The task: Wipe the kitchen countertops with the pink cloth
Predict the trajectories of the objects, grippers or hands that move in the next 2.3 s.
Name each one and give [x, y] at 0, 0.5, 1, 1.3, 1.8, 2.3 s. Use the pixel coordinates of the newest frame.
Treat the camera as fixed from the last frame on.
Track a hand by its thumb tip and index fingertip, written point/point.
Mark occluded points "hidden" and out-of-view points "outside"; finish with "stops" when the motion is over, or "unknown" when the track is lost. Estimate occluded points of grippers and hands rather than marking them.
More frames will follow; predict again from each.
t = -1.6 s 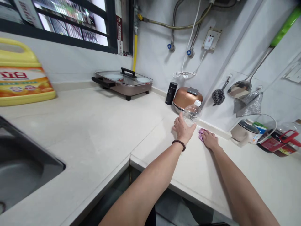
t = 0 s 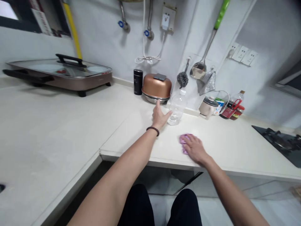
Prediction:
pink cloth: [185, 143] [199, 154] [233, 147] [199, 135] [180, 143] [186, 145]
left hand: [170, 112]/[160, 100] [163, 112]/[151, 101] [164, 112]/[154, 101] [163, 112]/[154, 101] [160, 111]/[152, 101] [163, 110]/[161, 109]
right hand: [184, 144]/[181, 137] [199, 159]/[194, 151] [231, 144]/[228, 141] [198, 135]/[197, 130] [178, 147]/[174, 139] [188, 140]/[187, 140]

